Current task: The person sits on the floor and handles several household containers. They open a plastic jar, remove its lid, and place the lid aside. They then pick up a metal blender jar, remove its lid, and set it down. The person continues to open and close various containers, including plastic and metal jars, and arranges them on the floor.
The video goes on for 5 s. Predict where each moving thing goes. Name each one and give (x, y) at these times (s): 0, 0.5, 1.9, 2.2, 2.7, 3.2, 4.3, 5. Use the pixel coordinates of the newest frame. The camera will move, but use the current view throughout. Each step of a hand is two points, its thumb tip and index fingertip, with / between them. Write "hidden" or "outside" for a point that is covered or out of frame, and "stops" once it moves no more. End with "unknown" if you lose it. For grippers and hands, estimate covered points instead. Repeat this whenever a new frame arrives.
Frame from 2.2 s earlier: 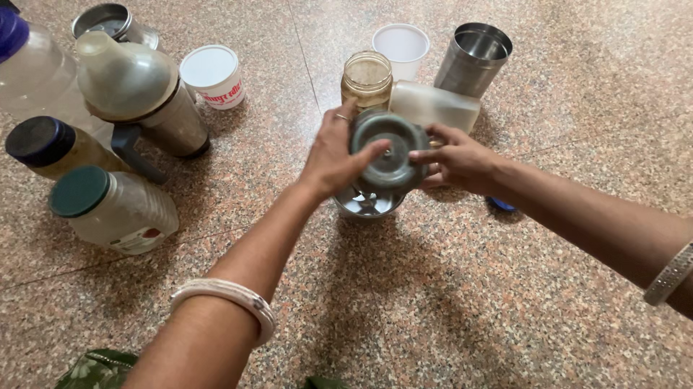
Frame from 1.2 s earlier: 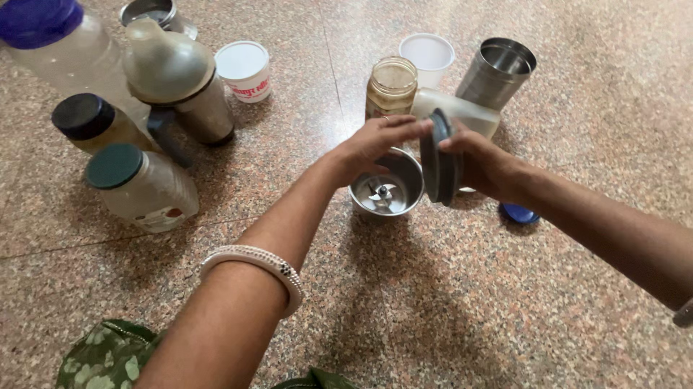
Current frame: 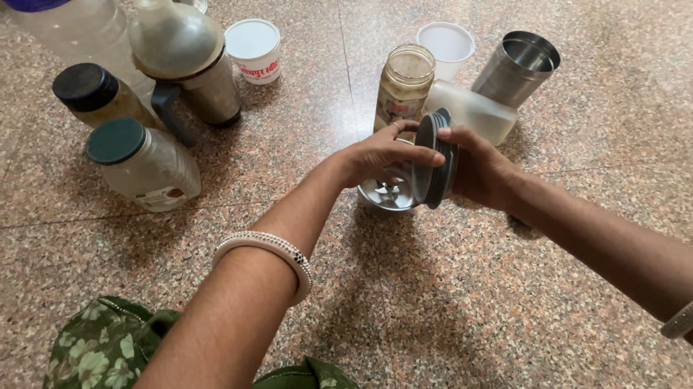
grey round grinder lid: (435, 159) (425, 165) (389, 171) (387, 172) (383, 172) (385, 170) (385, 173) (393, 172)
left hand: (434, 164)/(421, 129) (389, 164)/(402, 132) (372, 164)/(359, 146) (372, 167)/(363, 149) (373, 168)/(360, 157) (374, 170)/(361, 167) (369, 172)/(362, 171) (384, 159)/(367, 158)
right hand: (445, 134)/(422, 139) (409, 181)/(415, 118) (378, 210)/(358, 141) (375, 210)/(360, 137) (375, 209)/(364, 141) (375, 212)/(363, 134) (374, 212)/(367, 155) (394, 148)/(406, 136)

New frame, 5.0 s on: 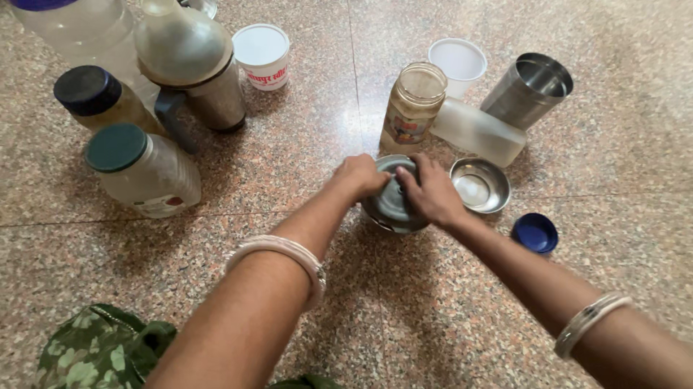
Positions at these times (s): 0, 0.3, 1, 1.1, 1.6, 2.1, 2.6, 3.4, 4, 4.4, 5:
grey round grinder lid: (397, 191) (395, 190) (396, 190) (396, 187) (394, 185) (397, 191) (397, 188) (396, 189) (384, 190) stops
small steel grinder jar: (395, 204) (392, 204) (393, 203) (394, 202) (393, 200) (394, 205) (395, 203) (393, 203) (381, 205) stops
left hand: (389, 176)/(371, 174) (392, 175)/(374, 169) (391, 166)/(362, 167) (396, 169)/(376, 170) (397, 169)/(378, 162) (392, 172)/(377, 174) (389, 165)/(362, 172) (385, 184)/(379, 193) (373, 173)/(345, 178) (375, 180)/(367, 189) (376, 182)/(357, 192)
right hand: (401, 168)/(413, 155) (402, 168)/(413, 157) (400, 162)/(413, 148) (402, 159)/(412, 148) (408, 159)/(417, 162) (402, 168)/(410, 159) (417, 167)/(430, 170) (422, 190)/(419, 195) (407, 181)/(428, 181) (402, 187)/(407, 188) (402, 189)/(407, 197)

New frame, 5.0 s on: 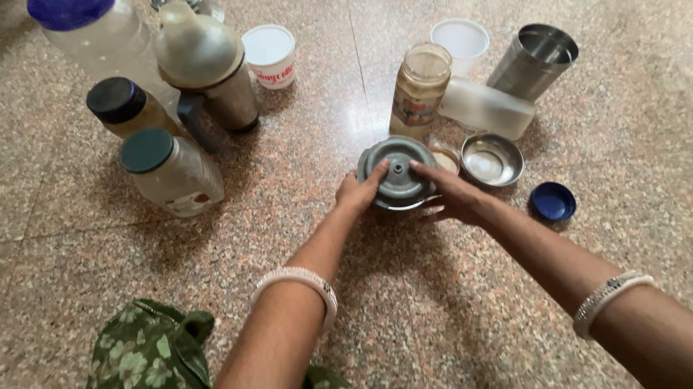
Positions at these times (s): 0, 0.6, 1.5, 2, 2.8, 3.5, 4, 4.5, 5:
grey round grinder lid: (397, 170) (313, 129) (248, 139) (247, 136) (247, 135) (254, 141) stops
small steel grinder jar: (396, 184) (319, 149) (260, 156) (260, 152) (260, 151) (264, 156) stops
left hand: (388, 162)/(370, 175) (298, 132)/(282, 141) (240, 158)/(230, 156) (247, 159)/(200, 154) (255, 167)/(204, 164) (287, 174)/(227, 133) (351, 180)/(334, 121) (442, 170)/(444, 143) (512, 197)/(512, 163)
right hand: (414, 165)/(419, 175) (327, 123)/(330, 133) (255, 129)/(269, 135) (256, 126)/(269, 134) (265, 132)/(282, 124) (301, 142)/(307, 127) (364, 135)/(363, 122) (468, 156)/(461, 149) (542, 174)/(538, 165)

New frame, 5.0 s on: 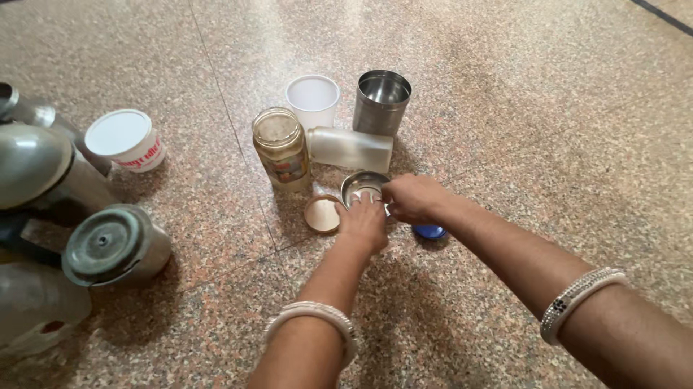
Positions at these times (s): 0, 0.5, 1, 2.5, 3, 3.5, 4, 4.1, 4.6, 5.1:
left hand: (380, 234)/(374, 201) (353, 233)/(345, 207) (331, 235)/(331, 196) (341, 214)/(340, 195) (343, 233)/(344, 199) (327, 234)/(331, 194) (344, 255)/(351, 212) (344, 259)/(347, 221) (356, 248)/(361, 211) (357, 248)/(364, 207)
right hand: (392, 211)/(389, 202) (361, 222)/(366, 213) (358, 215)/(356, 213) (379, 199)/(377, 197) (374, 189)/(378, 192) (364, 204)/(364, 205) (419, 199)/(401, 198) (416, 211)/(401, 200) (423, 214)/(420, 211) (414, 209)/(414, 210)

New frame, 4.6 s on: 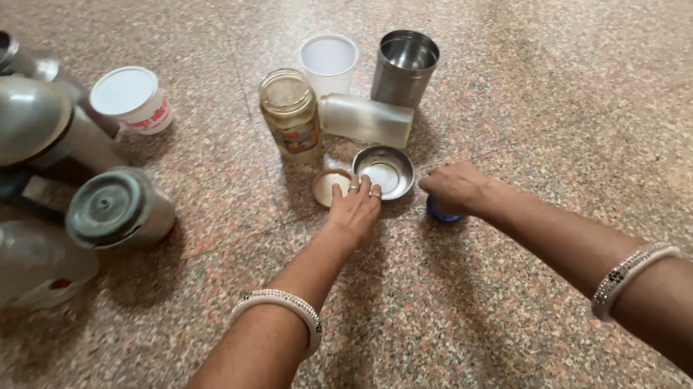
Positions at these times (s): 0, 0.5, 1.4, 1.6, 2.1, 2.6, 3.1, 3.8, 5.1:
left hand: (366, 225)/(373, 186) (367, 224)/(377, 182) (332, 234)/(337, 184) (334, 231)/(339, 185) (340, 221)/(347, 175) (343, 206)/(347, 167) (344, 214)/(347, 181) (340, 217)/(345, 165) (373, 179)/(378, 144)
right hand: (439, 193)/(436, 190) (430, 187)/(430, 188) (395, 171)/(392, 170) (395, 160)/(399, 163) (388, 171)/(383, 169) (378, 177)/(369, 174) (367, 180)/(365, 177) (369, 190)/(371, 186) (413, 159)/(408, 149)

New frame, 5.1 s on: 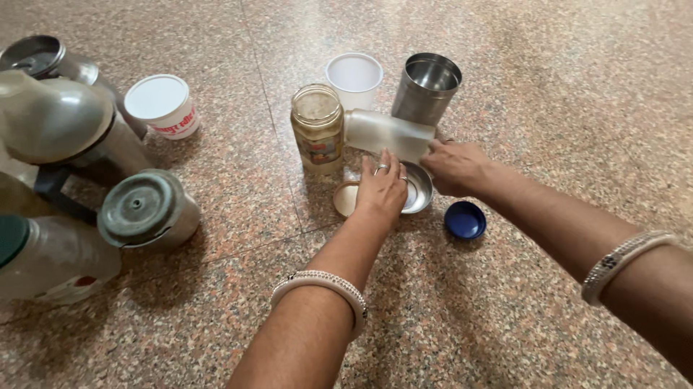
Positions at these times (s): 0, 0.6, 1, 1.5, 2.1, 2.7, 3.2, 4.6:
left hand: (394, 193)/(400, 159) (379, 187)/(380, 161) (362, 177)/(364, 160) (363, 179)/(367, 154) (407, 199)/(419, 170) (389, 195)/(396, 157) (385, 189)/(390, 169) (388, 188)/(393, 159)
right hand: (435, 175)/(430, 165) (395, 166)/(396, 163) (391, 166)/(383, 146) (397, 169)/(386, 157) (471, 164)/(454, 154) (422, 165)/(425, 160) (431, 161)/(434, 159) (424, 162)/(427, 160)

